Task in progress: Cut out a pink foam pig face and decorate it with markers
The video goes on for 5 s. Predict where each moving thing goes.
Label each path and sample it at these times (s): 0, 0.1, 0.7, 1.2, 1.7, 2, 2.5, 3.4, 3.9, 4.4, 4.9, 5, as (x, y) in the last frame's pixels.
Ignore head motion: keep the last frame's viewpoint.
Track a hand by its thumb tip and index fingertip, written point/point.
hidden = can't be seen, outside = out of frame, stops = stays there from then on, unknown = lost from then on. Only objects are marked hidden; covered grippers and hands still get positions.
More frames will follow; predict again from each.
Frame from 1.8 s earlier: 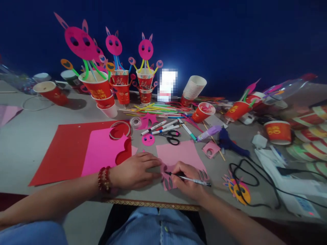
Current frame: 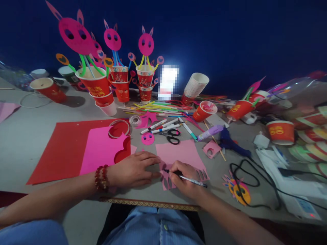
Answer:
right hand: (172, 172)/(172, 178) (172, 172)/(173, 178) (174, 175)/(174, 182) (176, 177)/(177, 183) (176, 171)/(176, 176) (173, 171)/(174, 177) (172, 171)/(173, 177) (174, 170)/(174, 177) (173, 171)/(174, 177) (174, 171)/(175, 178) stops

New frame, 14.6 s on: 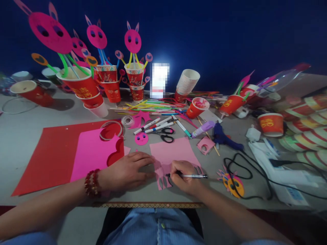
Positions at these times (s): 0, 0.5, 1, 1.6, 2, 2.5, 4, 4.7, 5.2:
black fine-tip marker pen: (187, 176) (189, 171) (187, 163) (194, 161) (189, 158) (199, 154) hidden hidden (178, 130)
left hand: (146, 180)/(156, 176) (145, 179)/(156, 176) (146, 161)/(150, 159) (158, 118)/(159, 119) (177, 123)/(175, 122) (179, 136)/(177, 136) (151, 134)/(149, 135) (186, 123)/(187, 124) (161, 105)/(164, 106)
right hand: (174, 174)/(177, 179) (175, 170)/(175, 173) (181, 158)/(178, 154) (194, 158)/(192, 160) (189, 157)/(187, 159) (206, 153)/(199, 151) (182, 155)/(183, 166) (174, 157)/(181, 168) (185, 153)/(182, 155)

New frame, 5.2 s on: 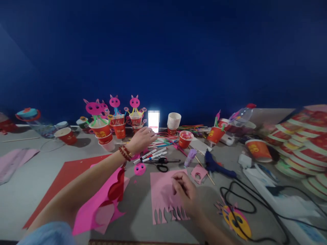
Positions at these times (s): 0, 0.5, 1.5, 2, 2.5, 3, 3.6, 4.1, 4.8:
white marker with green ends: hidden hidden (169, 182) (177, 231) (171, 210) (167, 196) (163, 195) stops
green marker cap: hidden hidden (155, 184) (157, 232) (136, 197) hidden hidden hidden hidden
left hand: (154, 139)/(157, 140) (156, 158)/(157, 155) (158, 188)/(157, 173) (161, 242)/(156, 236) (138, 200)/(139, 205) (144, 197)/(150, 202) stops
right hand: (174, 179)/(173, 182) (169, 179)/(169, 164) (162, 179)/(161, 182) (162, 226)/(166, 241) unknown

